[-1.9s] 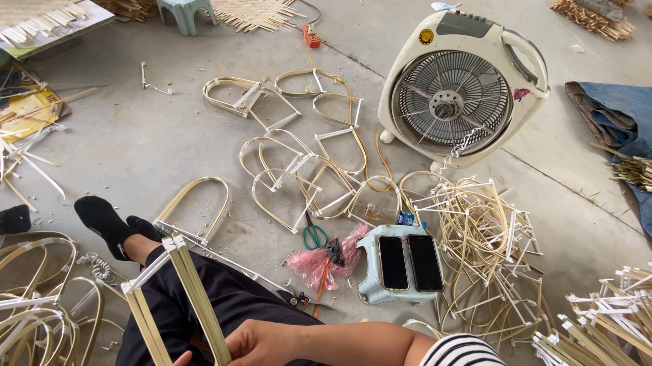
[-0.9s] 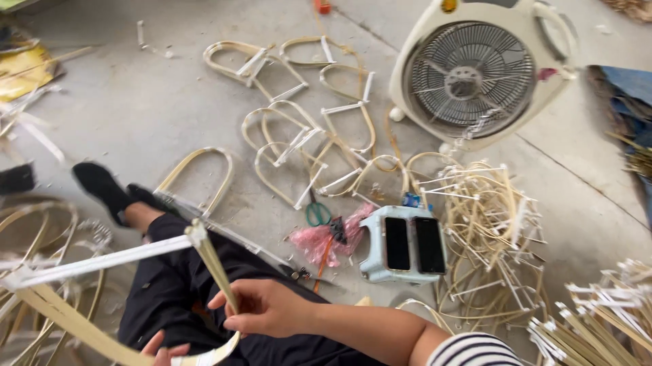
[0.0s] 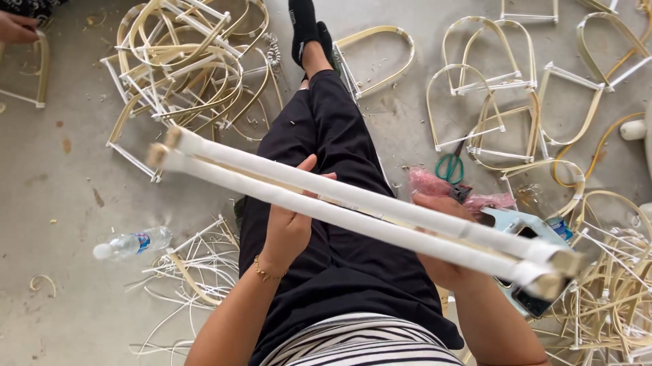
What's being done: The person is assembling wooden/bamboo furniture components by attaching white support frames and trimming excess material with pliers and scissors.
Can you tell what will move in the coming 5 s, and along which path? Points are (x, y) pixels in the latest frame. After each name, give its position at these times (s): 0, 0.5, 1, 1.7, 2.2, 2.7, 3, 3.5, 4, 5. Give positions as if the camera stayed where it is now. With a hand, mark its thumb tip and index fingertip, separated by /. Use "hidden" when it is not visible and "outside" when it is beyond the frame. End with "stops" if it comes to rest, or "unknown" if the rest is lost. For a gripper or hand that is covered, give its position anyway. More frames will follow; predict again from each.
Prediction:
U-shaped bamboo frame with white crossbar: (367, 213) (389, 131) (347, 200) (338, 203) (338, 203) (279, 113) (376, 204) (376, 166) (343, 140) (395, 187)
grey and red sanding pad: (461, 193) (461, 193) (461, 193) (461, 193) (461, 193) (461, 193) (461, 193) (461, 193) (460, 176) (357, 183)
left hand: (314, 191)/(315, 160) (316, 214)/(277, 164) (328, 200)/(333, 174) (322, 191)/(320, 176) (308, 187)/(308, 176) (254, 171)/(264, 176) (299, 172)/(311, 183) (355, 207)/(355, 207) (358, 194)/(361, 187) (334, 217)/(342, 199)
right hand: (421, 227)/(432, 209) (431, 187)/(424, 160) (401, 195)/(394, 173) (370, 193)/(367, 175) (362, 189)/(356, 176) (377, 183)/(362, 189) (365, 165)/(346, 167) (432, 152)/(423, 147) (437, 183)/(447, 183) (345, 191)/(353, 163)

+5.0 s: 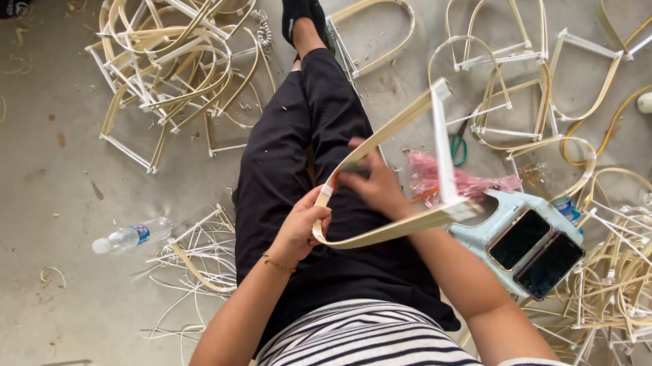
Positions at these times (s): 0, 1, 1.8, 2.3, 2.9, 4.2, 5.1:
U-shaped bamboo frame with white crossbar: (392, 173) (353, 177) (337, 156) (331, 149) (386, 188) (360, 179) (331, 154)
grey and red sanding pad: (351, 171) hidden hidden (403, 92) hidden (361, 145) (352, 151)
left hand: (329, 206)/(339, 187) (328, 228)/(338, 217) (316, 204)/(322, 194) (298, 177)/(303, 163) (321, 232)/(311, 198) (327, 230)/(339, 211) (313, 208)/(314, 218)
right hand: (341, 179)/(349, 149) (343, 172)/(352, 155) (335, 167)/(342, 152) (373, 111)/(377, 107) (354, 191)/(347, 189) (358, 151)/(367, 133) (343, 160)/(346, 141)

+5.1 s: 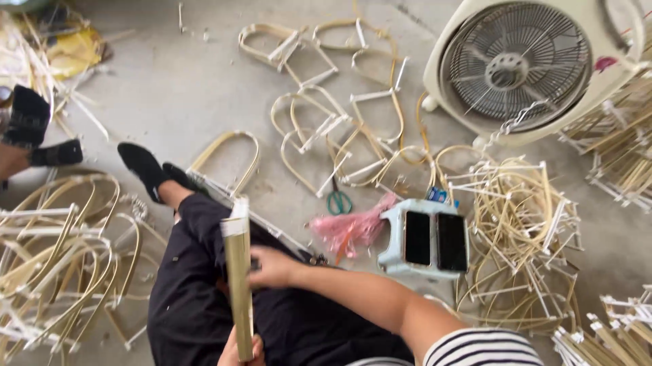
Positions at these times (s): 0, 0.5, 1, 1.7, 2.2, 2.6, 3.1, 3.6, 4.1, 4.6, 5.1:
U-shaped bamboo frame with white crossbar: (239, 280) hidden hidden (271, 312) (285, 309) (275, 328) outside outside outside outside outside
grey and red sanding pad: (253, 266) (255, 215) (324, 239) (350, 242) stops
red-handled pruning shears: (318, 260) (318, 260) (318, 260) (318, 260) (318, 260) (318, 260) (318, 260) (314, 268) (306, 274) (304, 305) (300, 327)
right hand: (243, 280)/(241, 262) (239, 240)/(238, 228) (317, 251)/(314, 241) (283, 275)/(276, 275) (296, 326)/(284, 302) outside/(262, 343) (330, 263)/(330, 259) (327, 275)/(327, 259) (330, 302)/(305, 285) (339, 333)/(306, 310) (332, 343)/(314, 336)

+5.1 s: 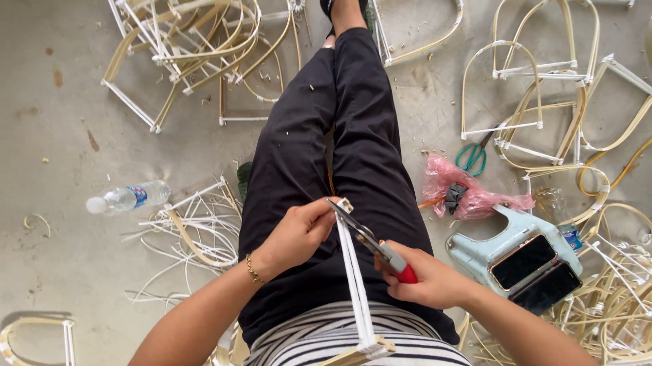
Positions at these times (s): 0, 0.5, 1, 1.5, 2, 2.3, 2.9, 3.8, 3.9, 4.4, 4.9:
U-shaped bamboo frame with white crossbar: (351, 300) (342, 301) (320, 301) (328, 301) (223, 202) outside outside outside outside outside hidden
U-shaped bamboo frame with white crossbar: (501, 91) (501, 91) (501, 91) (501, 91) (501, 91) (501, 91) (501, 91) (378, 205) (380, 213) (367, 140) (366, 158)
red-handled pruning shears: (379, 247) (386, 238) (382, 237) (380, 234) (420, 197) (430, 186) (406, 180) stops
left hand: (336, 214)/(346, 206) (338, 216)/(347, 214) (341, 214)/(349, 211) (339, 215)/(348, 210) (240, 133)/(247, 138) (237, 109)/(215, 94) (315, 134)/(302, 106) (341, 163)/(346, 114) (329, 186)/(353, 154) (286, 147)/(300, 137) (317, 172)/(330, 162)
right hand: (396, 287)/(383, 263) (403, 287)/(381, 222) (396, 287)/(377, 225) (395, 281)/(375, 222) (409, 237)/(403, 205) (424, 205)/(443, 190) (440, 128)/(452, 118) (488, 212)/(476, 194) (484, 226)/(464, 205) (377, 250)/(374, 202) (347, 274)/(341, 256)

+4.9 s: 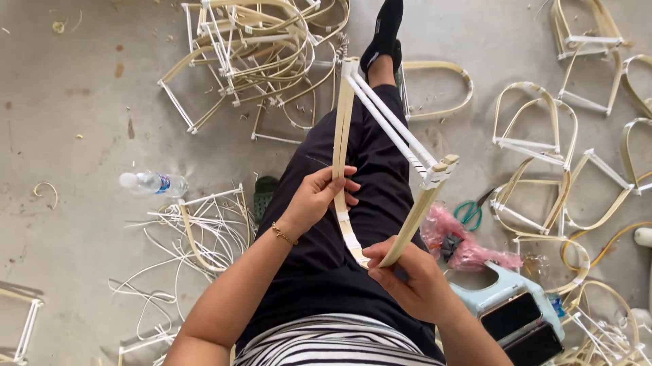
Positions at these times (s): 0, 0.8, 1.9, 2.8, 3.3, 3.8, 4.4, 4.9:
U-shaped bamboo frame with white crossbar: (385, 173) (346, 149) (410, 182) (389, 114) (435, 217) (396, 191) (388, 179) (346, 103)
grey and red sanding pad: (449, 246) hidden (374, 182) (373, 220) (380, 193) (405, 158) (392, 190) (449, 205)
left hand: (343, 178)/(354, 170) (362, 194)/(367, 182) (367, 211)/(372, 196) (339, 161)/(336, 147) (378, 219)/(383, 205) (368, 218)/(380, 211) (353, 199)/(362, 188) (326, 163)/(330, 149)
right hand: (373, 270)/(369, 253) (440, 210)/(439, 205) (376, 177)/(399, 152) (378, 218)/(369, 187) (381, 191)/(384, 187) (404, 161)/(419, 143) (403, 179)/(409, 172) (412, 227)/(413, 225)

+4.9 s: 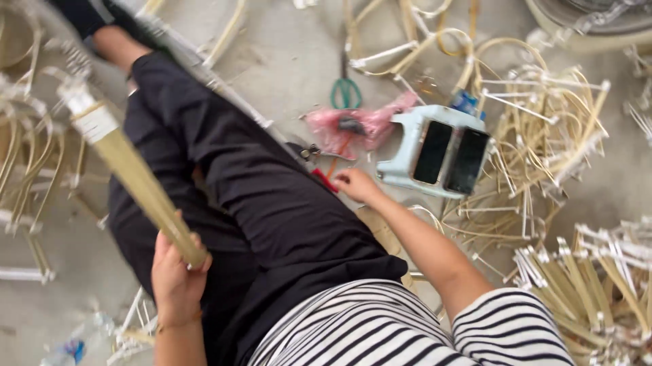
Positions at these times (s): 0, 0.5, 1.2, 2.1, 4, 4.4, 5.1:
U-shaped bamboo frame with white crossbar: (138, 178) (117, 195) (127, 161) (154, 154) hidden (62, 238) (153, 230)
small light blue plastic stool: (433, 150) (433, 150) (433, 150) (461, 172) hidden (426, 229) hidden
black phone with light rim: (432, 151) (432, 151) (432, 151) (449, 194) hidden (427, 243) hidden
black phone with dark case: (467, 161) (467, 161) (467, 161) (497, 170) hidden hidden hidden
thin blue hand tool: hidden hidden hidden hidden (373, 261) (335, 214) (218, 70)
left hand: (186, 237)/(179, 220) (164, 236)/(163, 220) (148, 210)/(159, 196) (169, 217)/(168, 202) outside/(15, 342) (103, 300)/(96, 283) (156, 281)/(147, 264)
right hand: (336, 180)/(337, 176) (410, 220)/(408, 222) (378, 205)/(374, 200) (428, 235)/(426, 219) (369, 268)/(377, 263) (309, 243)/(316, 242) (248, 83)/(244, 91)

